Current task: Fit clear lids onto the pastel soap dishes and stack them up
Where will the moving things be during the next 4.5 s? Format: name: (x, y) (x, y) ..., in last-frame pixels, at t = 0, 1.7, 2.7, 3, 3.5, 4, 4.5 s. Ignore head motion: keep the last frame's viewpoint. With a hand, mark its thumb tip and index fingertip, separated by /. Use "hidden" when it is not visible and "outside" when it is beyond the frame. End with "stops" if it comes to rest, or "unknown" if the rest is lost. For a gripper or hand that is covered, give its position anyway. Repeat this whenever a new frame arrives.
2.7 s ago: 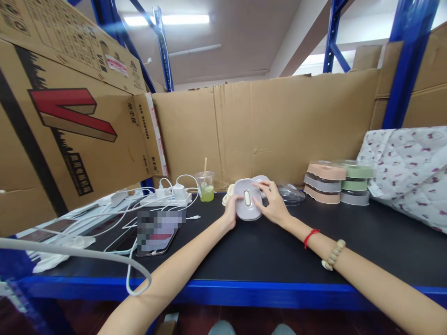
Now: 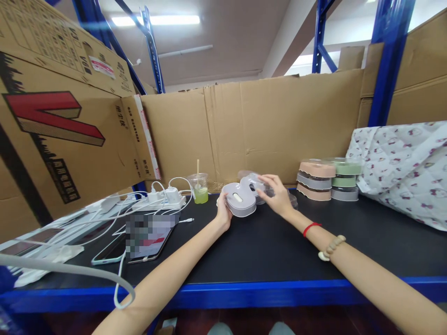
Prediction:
lavender slotted soap dish: (240, 199) (238, 201) (250, 176) (320, 141) (351, 160) (352, 157) (346, 156)
clear plastic lid: (254, 181) (236, 195) (251, 170) (321, 134) (351, 154) (351, 152) (346, 150)
left hand: (228, 193)/(233, 190) (229, 183)/(233, 186) (222, 184)/(232, 182) (223, 192)/(233, 189) (225, 193)/(236, 193) (232, 195)/(243, 197) (243, 201)/(246, 202)
right hand: (258, 188)/(256, 178) (239, 210)/(234, 192) (264, 186)/(249, 175) (330, 162)/(335, 137) (346, 169)/(355, 150) (346, 161)/(347, 163) (317, 171)/(318, 164)

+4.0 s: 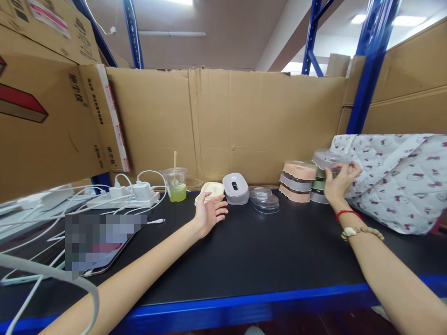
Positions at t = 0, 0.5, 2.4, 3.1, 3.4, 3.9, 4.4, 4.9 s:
lavender slotted soap dish: (235, 186) (235, 186) (219, 189) (223, 199) (215, 196) (214, 193) stops
clear plastic lid: (264, 197) (264, 197) (264, 197) (264, 197) (261, 193) (261, 191) (217, 188) (213, 186)
cream soap dish base: (212, 191) (212, 191) (207, 180) (222, 198) (215, 194) (214, 190) hidden hidden
left hand: (211, 194)/(223, 197) (224, 201)/(227, 203) (214, 184)/(214, 185) (220, 189)/(218, 192) (207, 188)/(212, 186) (209, 191)/(198, 181) unknown
right hand: (327, 165)/(327, 167) (300, 173)/(302, 167) (209, 200)/(233, 172) (231, 177)/(228, 184) (248, 193)/(255, 187) (253, 189)/(262, 183) (215, 195)/(218, 182) (216, 193)/(219, 180)

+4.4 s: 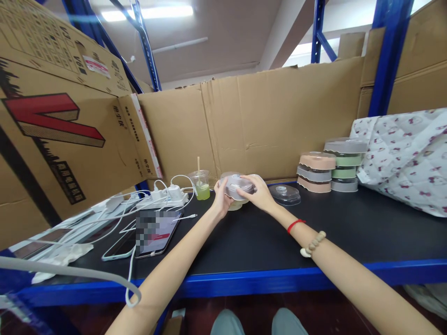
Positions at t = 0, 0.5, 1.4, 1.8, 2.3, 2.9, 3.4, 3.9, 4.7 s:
lavender slotted soap dish: (236, 190) (235, 190) (240, 187) (244, 188) (242, 187) (322, 153) stops
clear plastic lid: (238, 184) (235, 183) (240, 179) (244, 180) (242, 179) (322, 145) stops
lavender slotted soap dish: (259, 180) (259, 180) (259, 180) (259, 180) (259, 180) (259, 180) (259, 180) (259, 180) (250, 188)
cream soap dish base: (235, 206) (235, 206) (235, 206) (235, 206) (235, 206) (235, 206) (235, 206) (235, 206) (235, 195)
right hand: (236, 191)/(237, 179) (237, 189)/(238, 178) (250, 174)/(249, 175) (252, 173)/(250, 176) (250, 173)/(247, 176) (318, 149)/(341, 148) (311, 161)/(307, 159) (303, 170)/(314, 153) (255, 199)/(255, 191)

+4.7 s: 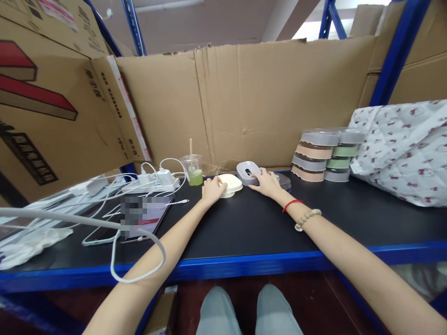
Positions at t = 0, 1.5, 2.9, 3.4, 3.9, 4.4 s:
lavender slotted soap dish: (249, 172) (236, 179) (233, 174) (235, 179) (231, 174) (247, 162)
clear plastic lid: (281, 180) (281, 180) (265, 163) (235, 170) (230, 165) (248, 155)
left hand: (223, 186)/(223, 186) (228, 168)/(227, 168) (229, 171)/(228, 169) unknown
right hand: (250, 186)/(250, 178) (241, 171)/(242, 175) (257, 166)/(262, 160) (236, 172)/(234, 165) (230, 189)/(228, 166) (252, 169)/(247, 154)

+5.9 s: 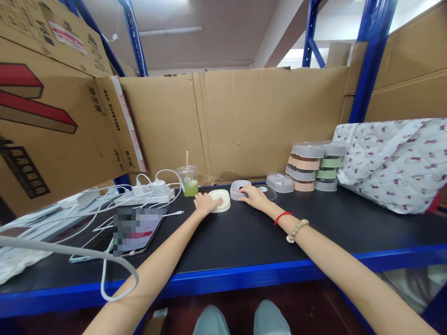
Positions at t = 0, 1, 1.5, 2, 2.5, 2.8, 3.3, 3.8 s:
lavender slotted soap dish: (240, 190) (227, 191) (230, 191) (232, 191) (231, 198) (231, 199) (233, 201) (234, 203)
clear plastic lid: (267, 193) (267, 193) (267, 193) (267, 193) (267, 193) (251, 189) (232, 192) (229, 194)
cream soap dish base: (219, 200) (227, 190) (230, 189) (232, 189) (230, 196) (228, 196) hidden hidden
left hand: (221, 199)/(210, 194) (226, 178)/(222, 180) (228, 177)/(223, 182) (228, 176)/(225, 181) (227, 189)/(226, 193) (226, 193)/(229, 193) (221, 187)/(233, 190) (222, 189)/(234, 190)
right hand: (239, 199)/(235, 194) (228, 186)/(230, 185) (229, 183)/(232, 184) (227, 184)/(230, 183) (246, 183)/(248, 180) (244, 194)/(248, 187) (229, 191)/(227, 188) (225, 199)/(224, 192)

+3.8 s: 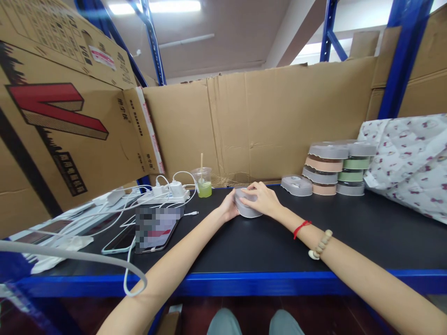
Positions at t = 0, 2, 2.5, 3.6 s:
lavender slotted soap dish: (248, 206) (244, 202) (244, 201) (294, 176)
clear plastic lid: (247, 197) (244, 194) (243, 194) (295, 171)
right hand: (239, 201)/(238, 194) (240, 199)/(239, 188) (240, 206)/(238, 189) (289, 181)/(301, 168)

